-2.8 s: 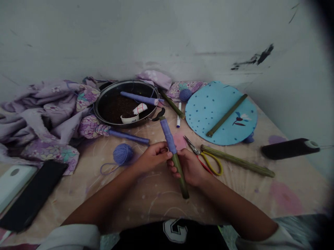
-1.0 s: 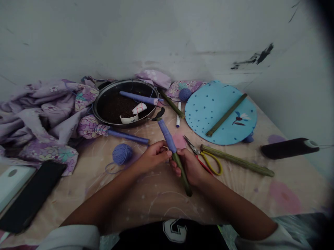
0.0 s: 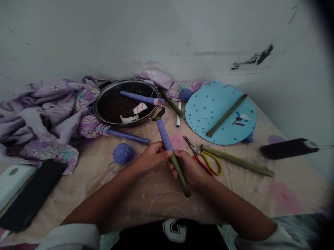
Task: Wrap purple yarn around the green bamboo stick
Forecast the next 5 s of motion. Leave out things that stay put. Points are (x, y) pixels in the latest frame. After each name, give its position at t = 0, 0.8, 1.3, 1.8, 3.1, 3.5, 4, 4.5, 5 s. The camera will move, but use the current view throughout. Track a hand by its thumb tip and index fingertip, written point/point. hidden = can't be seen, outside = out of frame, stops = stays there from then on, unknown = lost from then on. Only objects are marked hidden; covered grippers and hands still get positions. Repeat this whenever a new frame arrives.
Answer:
green bamboo stick half wrapped in purple yarn: (171, 154) (171, 153) (173, 154) (174, 156) (175, 154) (179, 149) (181, 145) (180, 146) (182, 145)
left hand: (175, 154)/(172, 154) (174, 153)/(169, 151) (174, 154)/(172, 153) (175, 157)/(175, 153) (173, 151)/(175, 150) (175, 152)/(171, 150) (172, 151)/(167, 153) (170, 151)/(164, 153) (169, 151)/(163, 153)
right hand: (174, 154)/(169, 160) (172, 152)/(171, 158) (175, 152)/(171, 158) (177, 154)/(172, 159) (178, 153)/(173, 156) (178, 148)/(179, 150) (176, 146)/(182, 145) (176, 148)/(181, 142) (178, 147)/(184, 142)

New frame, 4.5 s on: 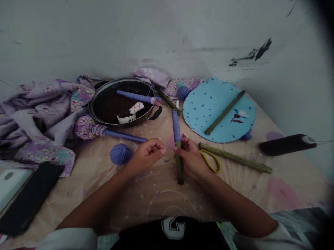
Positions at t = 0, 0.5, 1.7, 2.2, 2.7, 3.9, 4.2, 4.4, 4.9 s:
green bamboo stick half wrapped in purple yarn: (177, 145) (180, 144) (177, 149) (174, 153) (170, 151) (172, 153) stops
left hand: (167, 150)/(162, 153) (166, 151)/(160, 153) (170, 152)/(167, 155) (172, 151)/(164, 159) (172, 154)/(171, 152) (174, 153)/(172, 154) (175, 154)/(172, 154) stops
right hand: (174, 148)/(179, 141) (175, 147)/(182, 141) (179, 149)/(175, 147) (176, 151)/(172, 151) (172, 151)/(167, 154) (174, 151)/(170, 157) stops

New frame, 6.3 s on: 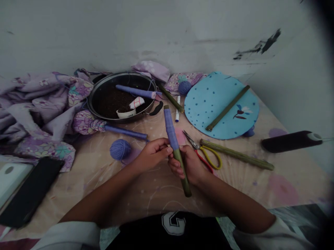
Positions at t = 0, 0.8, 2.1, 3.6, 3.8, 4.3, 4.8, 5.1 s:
left hand: (175, 150)/(175, 149) (175, 150)/(172, 151) (175, 150)/(174, 149) (174, 148)/(171, 150) (175, 152)/(171, 150) (174, 149)/(171, 148) (175, 150)/(168, 147) (174, 150)/(175, 148)

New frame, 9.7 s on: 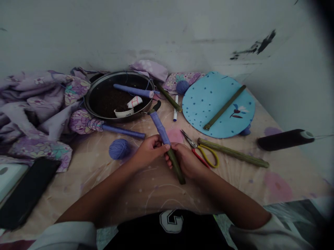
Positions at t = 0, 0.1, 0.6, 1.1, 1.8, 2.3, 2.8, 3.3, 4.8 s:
ball of purple yarn: (120, 149) (120, 149) (120, 149) (122, 149) (124, 149) stops

